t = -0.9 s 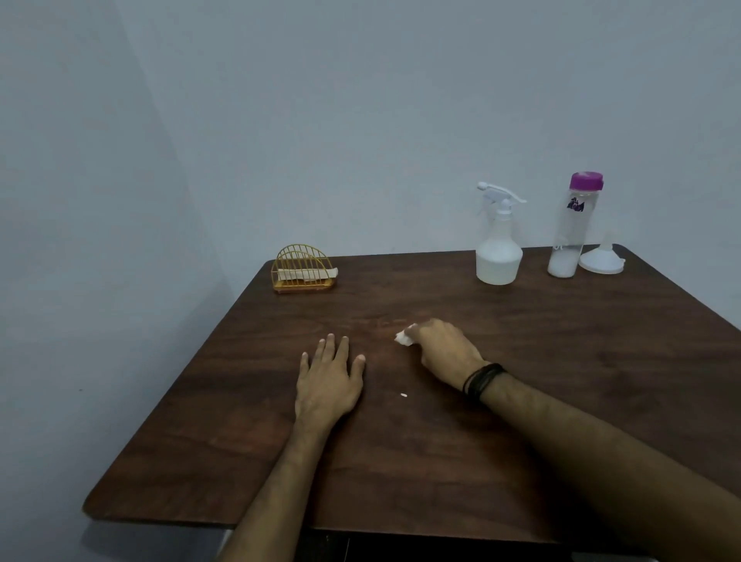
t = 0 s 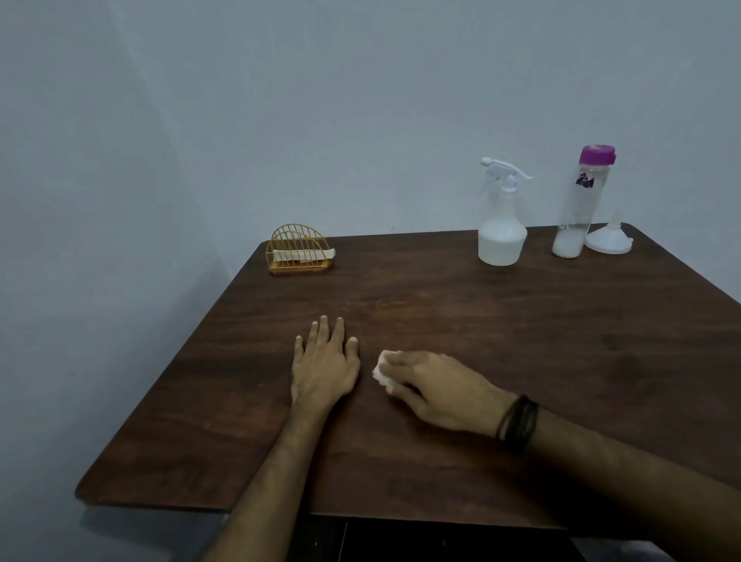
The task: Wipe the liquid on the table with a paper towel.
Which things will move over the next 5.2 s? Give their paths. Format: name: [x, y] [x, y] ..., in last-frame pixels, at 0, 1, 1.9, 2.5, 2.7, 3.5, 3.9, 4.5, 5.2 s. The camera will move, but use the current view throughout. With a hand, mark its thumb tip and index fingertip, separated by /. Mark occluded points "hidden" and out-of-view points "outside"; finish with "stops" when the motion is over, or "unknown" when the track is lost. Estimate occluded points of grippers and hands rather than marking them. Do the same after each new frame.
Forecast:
crumpled white paper towel: [383, 367] [416, 376] [400, 305] [411, 278] [370, 317] [419, 374] [439, 394] [350, 326] [466, 348]
left hand: [351, 336]/[338, 315] [353, 335]/[337, 315] [348, 336]/[337, 312] [348, 335]/[337, 311] [348, 335]/[338, 311] [354, 337]/[338, 315] [356, 336]/[337, 315] [349, 337]/[338, 312] [376, 348]/[345, 327]
right hand: [387, 382]/[379, 377] [434, 377]/[408, 367] [409, 302]/[399, 302] [421, 280]/[415, 279] [381, 316]/[373, 316] [430, 373]/[416, 375] [451, 396]/[437, 397] [355, 321]/[347, 322] [473, 348]/[465, 351]

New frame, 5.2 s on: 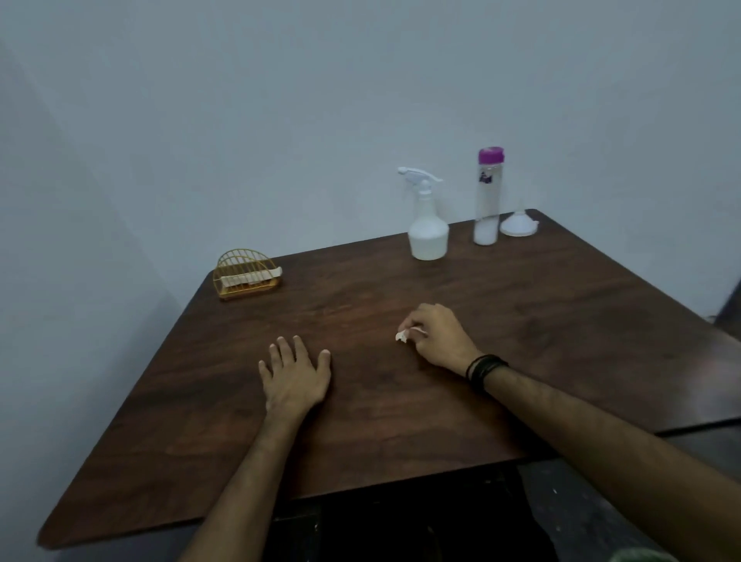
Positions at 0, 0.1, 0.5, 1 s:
crumpled white paper towel: [403, 335] [425, 342] [610, 392] outside
left hand: [324, 349]/[295, 336] [353, 357]/[322, 341] [583, 427]/[560, 402] outside
right hand: [409, 334]/[402, 337] [423, 343]/[422, 342] [613, 384]/[606, 379] outside

